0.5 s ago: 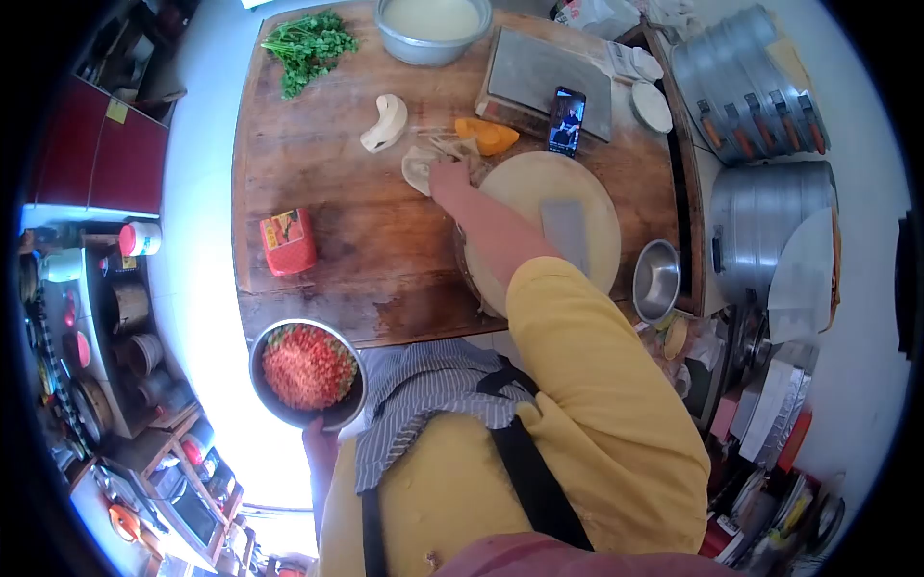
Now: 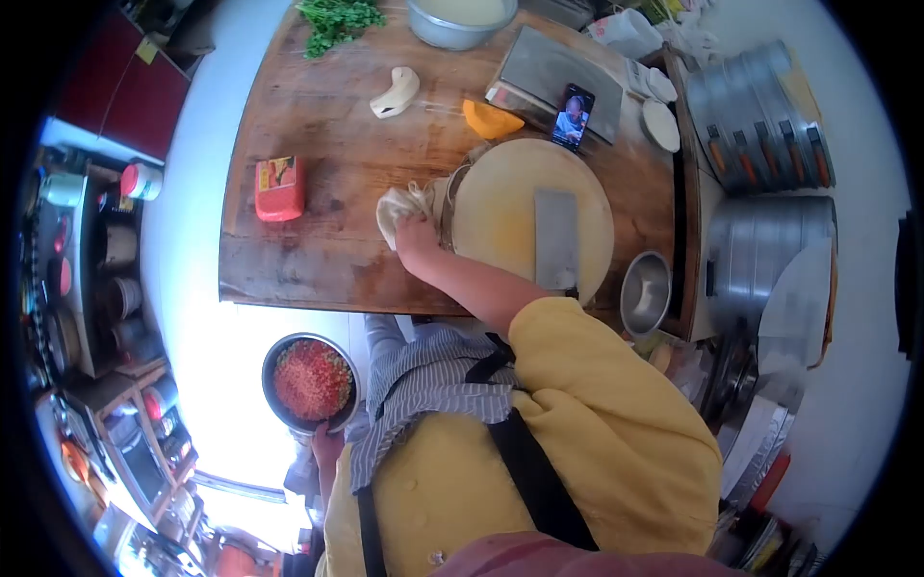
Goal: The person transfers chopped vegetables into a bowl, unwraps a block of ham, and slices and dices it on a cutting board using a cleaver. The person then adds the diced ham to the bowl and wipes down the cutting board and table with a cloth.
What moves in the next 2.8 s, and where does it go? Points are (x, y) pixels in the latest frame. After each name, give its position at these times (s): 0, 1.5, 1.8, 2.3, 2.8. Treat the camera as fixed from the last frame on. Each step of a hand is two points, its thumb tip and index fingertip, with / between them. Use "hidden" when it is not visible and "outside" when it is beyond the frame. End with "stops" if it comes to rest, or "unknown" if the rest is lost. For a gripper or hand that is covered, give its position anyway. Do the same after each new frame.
metal bowl of chopped vegetables and ham: (310, 382) (403, 343) stops
off-white wiping cloth: (400, 211) (433, 257) (374, 206) (413, 286) (410, 304)
left hand: (336, 424)/(329, 421) (393, 368)/(396, 374) (393, 369)/(399, 370) stops
right hand: (405, 231)/(408, 221) (430, 269)/(428, 261) (394, 200)/(393, 198) (423, 306)/(418, 299) (425, 298)/(417, 284)

